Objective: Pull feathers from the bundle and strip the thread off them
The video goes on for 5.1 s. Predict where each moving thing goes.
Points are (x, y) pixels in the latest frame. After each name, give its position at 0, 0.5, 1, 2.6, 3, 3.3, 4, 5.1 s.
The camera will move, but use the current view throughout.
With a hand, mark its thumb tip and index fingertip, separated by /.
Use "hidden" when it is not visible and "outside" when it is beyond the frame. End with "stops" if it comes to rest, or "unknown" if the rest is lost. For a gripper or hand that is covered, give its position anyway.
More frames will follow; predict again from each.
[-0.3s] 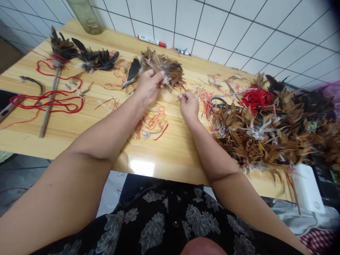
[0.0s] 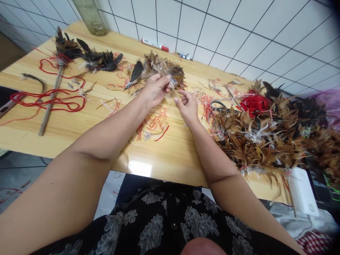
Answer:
small bunch of brown feathers: (169, 76) (171, 80) (184, 94) (180, 86) (180, 85) (183, 86) (176, 81) (170, 77)
left hand: (175, 73)/(165, 81) (176, 77)/(165, 83) (176, 100)/(175, 98) (179, 95)/(174, 87) (184, 92)/(174, 83) (186, 90)/(177, 86) (185, 86)/(174, 90) (178, 80)/(170, 83)
right hand: (171, 98)/(176, 92) (185, 95)/(180, 100) (184, 101)/(179, 102) (171, 94)/(177, 102) (170, 87)/(177, 99) unknown

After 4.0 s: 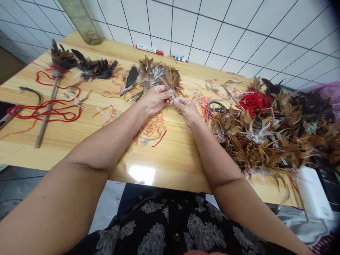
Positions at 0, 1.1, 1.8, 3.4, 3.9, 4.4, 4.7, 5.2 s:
small bunch of brown feathers: (172, 84) (165, 81) (164, 79) hidden (174, 94) (173, 88) (175, 90) (179, 89)
left hand: (180, 89)/(170, 93) (173, 83)/(165, 87) (170, 78)/(161, 84) unknown
right hand: (165, 94)/(172, 104) (168, 97)/(175, 106) (169, 94)/(174, 99) (175, 93)/(180, 104) (174, 89)/(178, 101) (167, 96)/(175, 102) (168, 96)/(175, 104) (172, 91)/(178, 103)

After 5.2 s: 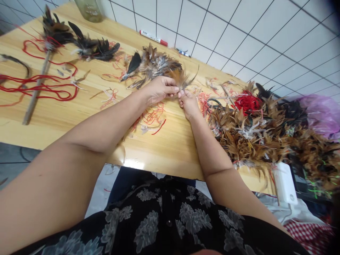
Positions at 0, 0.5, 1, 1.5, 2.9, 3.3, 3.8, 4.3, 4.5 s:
small bunch of brown feathers: (181, 81) (176, 83) (178, 84) (183, 85) (187, 82) (193, 82) (198, 81) (192, 81) (187, 82)
left hand: (184, 91)/(176, 89) (182, 93)/(175, 90) (179, 92)/(175, 89) (177, 87)/(173, 82) (177, 91)/(175, 88) (172, 87)/(172, 87) (176, 98)/(173, 95) (172, 86)/(172, 86) (177, 89)/(174, 88)
right hand: (175, 83)/(178, 96) (170, 87)/(173, 99) (169, 88)/(175, 99) (176, 83)/(178, 96) (177, 80)/(185, 94) (184, 77)/(188, 92) (186, 80)/(185, 93) (186, 83)/(181, 94) (183, 83)/(179, 95)

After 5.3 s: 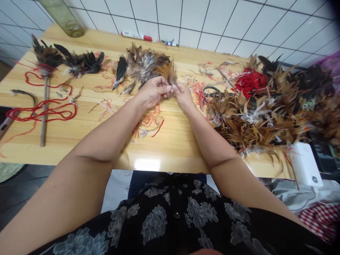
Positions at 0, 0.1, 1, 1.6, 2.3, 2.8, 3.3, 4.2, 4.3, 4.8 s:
small bunch of brown feathers: (171, 77) (170, 77) (161, 75) (163, 78) (171, 82) (179, 76) (178, 77) (173, 79) stops
left hand: (178, 88)/(165, 85) (179, 90)/(167, 84) (167, 75)/(159, 78) (172, 81)/(163, 84) (173, 87)/(167, 85) (177, 91)/(169, 92) (172, 87)/(167, 86) (174, 91)/(166, 87) stops
right hand: (166, 82)/(170, 92) (167, 82)/(169, 92) (164, 79)/(169, 89) (162, 81)/(168, 89) (164, 80)/(170, 91) (172, 75)/(177, 87) (170, 79)/(176, 89) (168, 83)/(173, 91) (166, 81)/(172, 91) (163, 82)/(172, 91)

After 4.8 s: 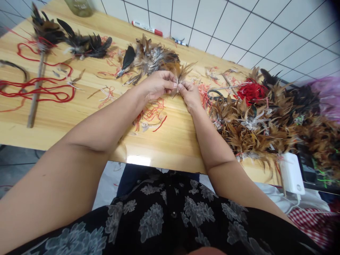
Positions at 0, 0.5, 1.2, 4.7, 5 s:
small bunch of brown feathers: (180, 76) (178, 77) (172, 71) hidden (189, 73)
left hand: (179, 89)/(173, 82) (180, 88)/(173, 83) (179, 77)/(171, 78) (166, 82)/(164, 81) (166, 82)/(165, 80)

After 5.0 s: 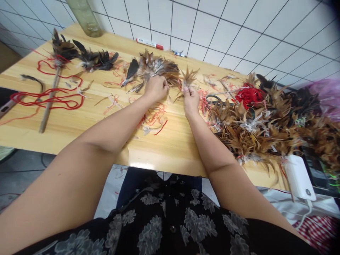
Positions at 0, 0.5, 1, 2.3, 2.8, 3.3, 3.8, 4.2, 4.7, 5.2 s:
small bunch of brown feathers: (188, 81) (183, 83) (181, 86) (184, 81) (189, 80) (179, 76) (173, 82) (173, 85) (193, 81) (191, 82)
left hand: (167, 89)/(165, 88) (177, 89)/(175, 90) (177, 91)/(174, 90) (170, 82)/(166, 81) (174, 86)/(174, 83) unknown
right hand: (182, 83)/(179, 93) (177, 85)/(177, 94) (172, 86)/(178, 96) (176, 84)/(177, 92) (184, 77)/(180, 90) (171, 80)/(173, 89) (163, 89)/(170, 99) (169, 87)/(173, 98) (184, 84)/(185, 92) (185, 81)/(185, 92)

